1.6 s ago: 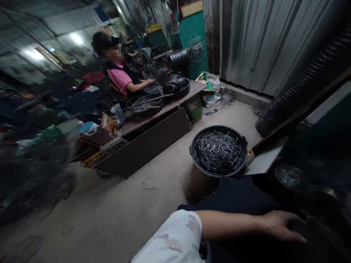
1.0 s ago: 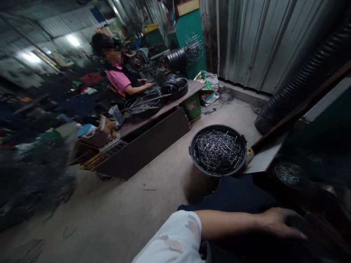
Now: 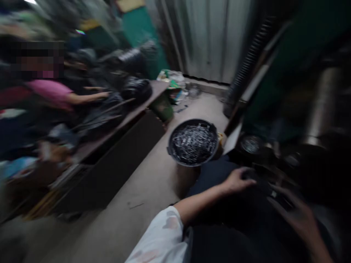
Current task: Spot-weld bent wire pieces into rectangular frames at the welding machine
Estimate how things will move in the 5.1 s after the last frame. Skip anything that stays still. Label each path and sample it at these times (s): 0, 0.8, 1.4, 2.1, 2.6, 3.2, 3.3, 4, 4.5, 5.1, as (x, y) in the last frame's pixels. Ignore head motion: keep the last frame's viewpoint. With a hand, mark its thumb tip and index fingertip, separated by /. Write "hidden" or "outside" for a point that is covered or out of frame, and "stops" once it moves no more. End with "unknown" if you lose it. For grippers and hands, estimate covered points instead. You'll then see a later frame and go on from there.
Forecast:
U-shaped bent wire frame: hidden (262, 171) (263, 173) (265, 171) (267, 166) (267, 165) (267, 164) (269, 164) (270, 164) (270, 146)
left hand: (257, 184)/(255, 171) (262, 181)/(257, 168) (262, 182)/(258, 169) (265, 181)/(260, 168) (265, 176)/(261, 164) (266, 175)/(262, 162) (266, 175)/(262, 163) (266, 174)/(264, 162) (267, 171)/(265, 160) (272, 153)/(267, 143)
right hand: (269, 195)/(268, 184) (264, 191)/(262, 180) (265, 193)/(264, 182) (267, 192)/(266, 181) (268, 187)/(267, 177) (269, 186)/(268, 174) (269, 186)/(267, 175) (270, 186)/(269, 175) (272, 184)/(270, 173) (291, 176)/(291, 171)

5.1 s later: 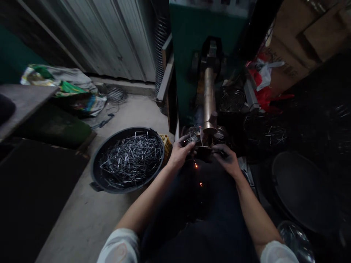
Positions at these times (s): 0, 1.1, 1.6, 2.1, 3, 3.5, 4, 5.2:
U-shaped bent wire frame: (195, 136) (153, 147) hidden hidden hidden hidden hidden hidden
U-shaped bent wire frame: hidden hidden hidden (196, 173) (189, 162) (197, 161) (199, 157) (198, 153)
short straight wire rod: hidden (226, 164) (226, 164) (228, 163) (207, 167) (201, 175) (202, 172) (200, 167)
left hand: (197, 142)/(194, 134) (157, 151)/(153, 147) unknown
right hand: (214, 154)/(213, 149) (222, 159)/(226, 157) (221, 160)/(223, 160) (223, 161)/(223, 161) (207, 179)/(204, 166) (203, 178)/(199, 166) (204, 174)/(200, 162) (203, 169)/(200, 157)

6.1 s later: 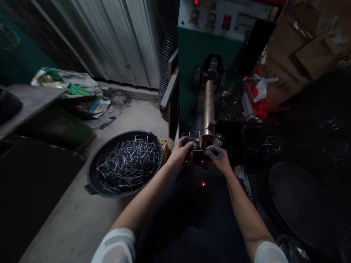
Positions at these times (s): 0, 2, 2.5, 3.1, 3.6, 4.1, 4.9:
U-shaped bent wire frame: hidden (201, 178) (178, 186) (198, 173) (197, 173) (197, 171) (196, 162)
small bunch of short wire rods: hidden hidden hidden (291, 218) (213, 191) (213, 189) (212, 178)
left hand: (195, 141)/(193, 140) (201, 189)/(196, 187) (179, 185)/(173, 184) (196, 182)/(191, 181) (196, 181)/(193, 177) (197, 181)/(194, 176) (195, 172)/(193, 168)
right hand: (206, 150)/(206, 152) (283, 250)/(287, 253) unknown

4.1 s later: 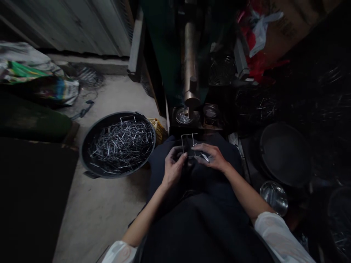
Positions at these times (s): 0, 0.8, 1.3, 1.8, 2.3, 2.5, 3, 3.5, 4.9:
U-shaped bent wire frame: (188, 143) (185, 134) (185, 131) (185, 131) (186, 131) (186, 130) (186, 131) (182, 114) hidden
small bunch of short wire rods: (205, 157) (202, 147) (203, 144) (202, 143) (202, 143) (203, 143) (203, 142) (206, 125) (210, 153)
left hand: (188, 153)/(186, 149) (185, 145)/(183, 141) (185, 141)/(182, 137) (184, 141)/(182, 136) (184, 140)/(182, 135) (184, 140)/(183, 136) (185, 139)/(183, 135) (182, 120)/(179, 118) (134, 146)/(130, 146)
right hand: (196, 159)/(192, 150) (194, 151)/(190, 142) (195, 147)/(190, 139) (195, 147)/(190, 139) (195, 147)/(190, 138) (195, 146)/(190, 139) (195, 145)/(190, 137) (194, 124)/(195, 125) (204, 159)/(206, 156)

